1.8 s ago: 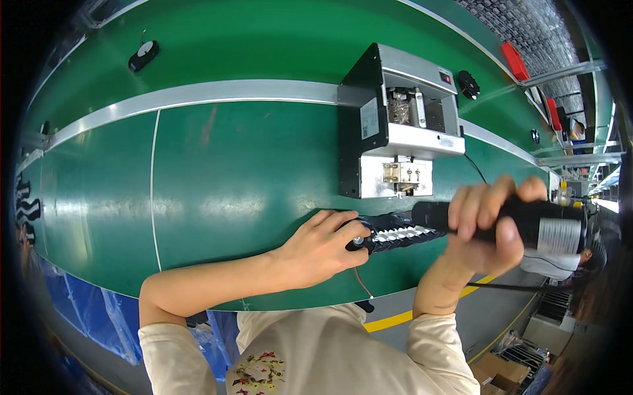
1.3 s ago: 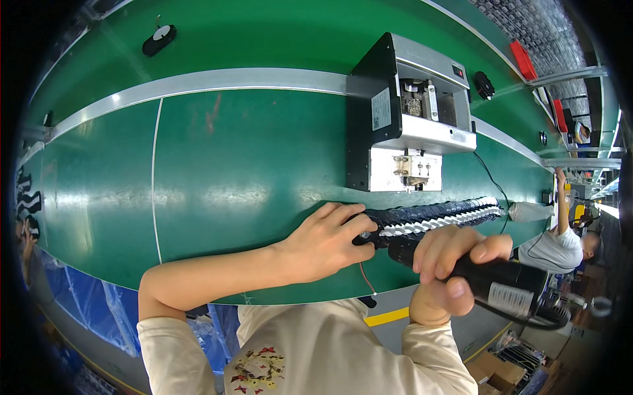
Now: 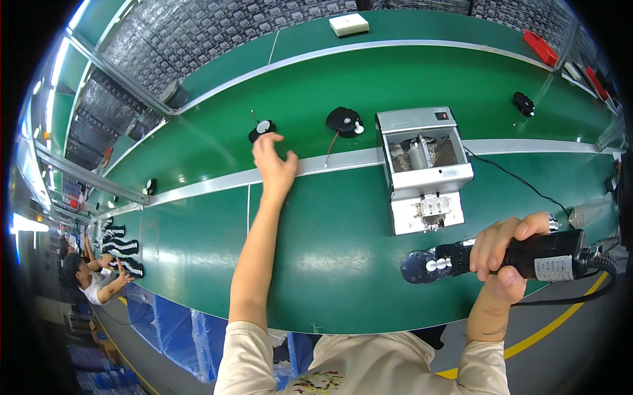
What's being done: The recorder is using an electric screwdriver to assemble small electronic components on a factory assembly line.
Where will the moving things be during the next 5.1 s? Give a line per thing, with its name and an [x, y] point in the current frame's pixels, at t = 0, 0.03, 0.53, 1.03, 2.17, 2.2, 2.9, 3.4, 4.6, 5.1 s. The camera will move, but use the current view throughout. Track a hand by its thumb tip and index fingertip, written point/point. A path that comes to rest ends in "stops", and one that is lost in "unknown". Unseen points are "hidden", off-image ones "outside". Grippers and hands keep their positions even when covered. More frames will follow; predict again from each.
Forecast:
black electric screwdriver: [514, 257] [516, 257] [519, 251] [522, 250] [518, 233] [517, 227] [496, 223] [548, 162] [478, 247] [458, 259]
black oval component with red wire: [262, 130] [262, 130] [278, 141] [336, 232] [415, 265] [415, 266] [409, 265] [411, 266] [405, 267] [403, 267]
left hand: [289, 152]/[279, 138] [285, 149]/[273, 136] [269, 139]/[274, 142] [328, 245]/[324, 235] [411, 288]/[422, 281] [412, 287]/[422, 281] [403, 285]/[415, 281] [406, 286]/[419, 279] [402, 287]/[411, 283] [398, 290]/[414, 283]
right hand: [502, 277]/[523, 227] [502, 276]/[522, 227] [510, 271]/[527, 226] [504, 273]/[521, 226] [508, 250]/[528, 190] [507, 239]/[527, 177] [489, 234]/[517, 181] [603, 153]/[592, 117] [465, 255]/[498, 211] [426, 267]/[458, 235]

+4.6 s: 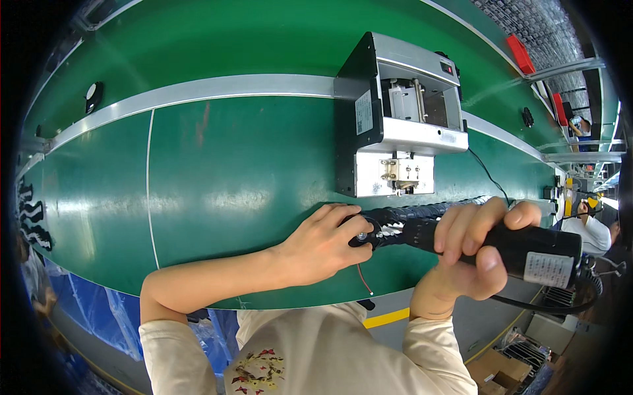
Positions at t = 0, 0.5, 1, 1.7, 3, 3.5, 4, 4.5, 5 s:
black electric screwdriver: [497, 247] [472, 255] [503, 242] [521, 215] [537, 203] [539, 233] [498, 293] [466, 299] [456, 307]
left hand: [348, 254]/[361, 250] [344, 257]/[364, 250] [350, 254]/[365, 249] [347, 256]/[360, 253] [345, 257]/[360, 255] [344, 259]/[362, 253] [338, 264]/[352, 260] [343, 262]/[357, 256] [346, 266]/[364, 255]
right hand: [490, 258]/[518, 211] [430, 259]/[469, 224] [496, 264]/[534, 203] [512, 218]/[546, 161] [513, 198]/[535, 138] [544, 235]/[579, 170] [484, 312]/[535, 244] [419, 318]/[470, 277] [400, 309]/[443, 285]

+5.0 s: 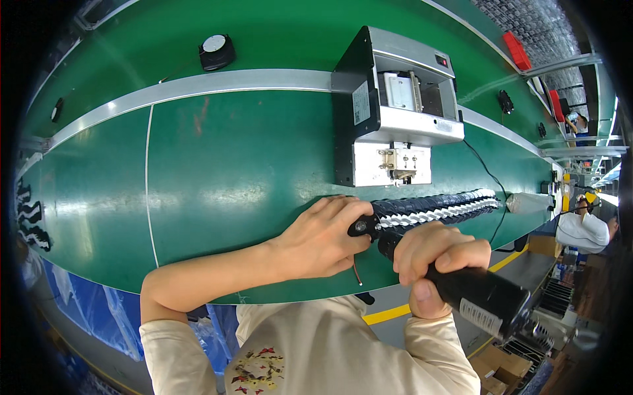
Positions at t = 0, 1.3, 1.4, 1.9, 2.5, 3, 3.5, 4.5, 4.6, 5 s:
black electric screwdriver: [457, 281] [520, 240] [521, 239] [527, 242] [525, 243] [527, 241] [535, 177] [474, 240] [471, 243] [519, 225]
black oval component with red wire: [360, 225] [191, 27] stops
black oval component with red wire: [217, 52] [280, 14] [274, 26] [302, 211] [372, 225] [373, 224] [356, 226] stops
left hand: [348, 253]/[365, 242] [280, 32]/[269, 24] [242, 10]/[256, 21] [263, 222]/[269, 208] [346, 249]/[374, 237] [363, 244]/[377, 237] [349, 248]/[360, 242] [342, 249]/[357, 243] [342, 249]/[357, 243] [346, 246]/[361, 240]
right hand: [404, 286]/[444, 260] [509, 248]/[529, 198] [510, 246]/[531, 198] [505, 254]/[535, 199] [505, 256]/[527, 208] [508, 255]/[531, 203] [508, 165]/[530, 114] [421, 244]/[457, 211] [413, 247]/[450, 212] [509, 233]/[541, 180]

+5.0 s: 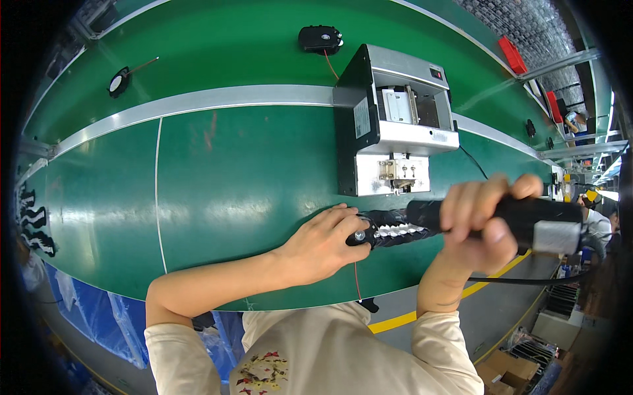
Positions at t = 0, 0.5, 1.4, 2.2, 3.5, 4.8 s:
black electric screwdriver: [502, 221] [504, 194] [449, 283] [508, 248] [508, 247] [507, 170]
black oval component with red wire: [358, 235] [356, 235] [356, 236] [251, 69] stops
black oval component with red wire: [120, 82] [120, 82] [120, 82] [120, 82] [365, 238] [371, 231]
left hand: [350, 253]/[364, 246] [346, 254]/[359, 250] [346, 262]/[363, 253] [242, 98]/[228, 53] [348, 253]/[355, 250] [360, 257]/[377, 247]
right hand: [494, 229]/[521, 180] [492, 192]/[511, 144] [397, 284]/[431, 263] [486, 261]/[514, 213] [481, 264]/[505, 219] [475, 164]/[495, 120]

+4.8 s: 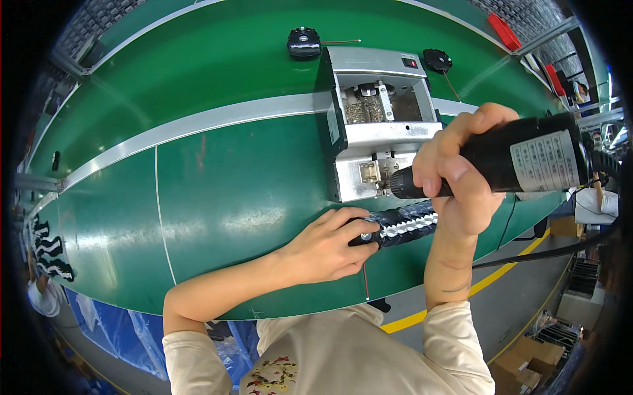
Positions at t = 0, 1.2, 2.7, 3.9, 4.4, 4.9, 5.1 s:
black electric screwdriver: [493, 162] [461, 241] [457, 274] [515, 235] [501, 156] [482, 131] [457, 114]
black oval component with red wire: [363, 234] [363, 234] [367, 234] [284, 69] stops
left hand: [358, 260]/[374, 249] [358, 265]/[372, 248] [362, 262]/[374, 247] [208, 155]/[205, 129] unknown
right hand: [452, 158]/[473, 105] [403, 246]/[434, 213] [420, 282]/[457, 247] [504, 240]/[540, 180] [448, 148]/[467, 137] [431, 151]/[453, 133] [424, 146]/[445, 123]

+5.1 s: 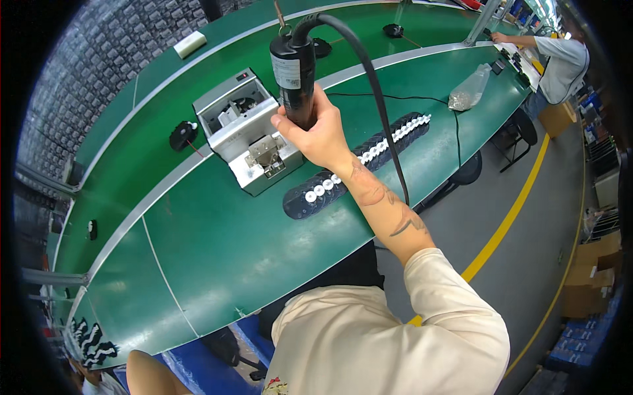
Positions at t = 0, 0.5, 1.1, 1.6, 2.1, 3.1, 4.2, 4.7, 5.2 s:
black electric screwdriver: [295, 79] [319, 77] [341, 100] [346, 112] [370, 101] [347, 101] [345, 108] [309, 93] [275, 84]
black oval component with red wire: [92, 229] [92, 229] [92, 229] [102, 209] [106, 201] [196, 224] [290, 199] [295, 202] [272, 216]
left hand: outside outside [106, 233]/[102, 236] [114, 216]/[108, 222] [117, 201]/[113, 205] [217, 243]/[208, 237] [302, 230]/[312, 214] [307, 225]/[316, 213] [289, 235]/[296, 225]
right hand: [280, 116]/[295, 91] [287, 116]/[303, 92] [305, 130]/[318, 88] [325, 121]/[336, 88] [341, 114]/[347, 89] [315, 122]/[320, 89] [310, 149]/[311, 96] [283, 123]/[284, 64] [248, 116]/[248, 79]

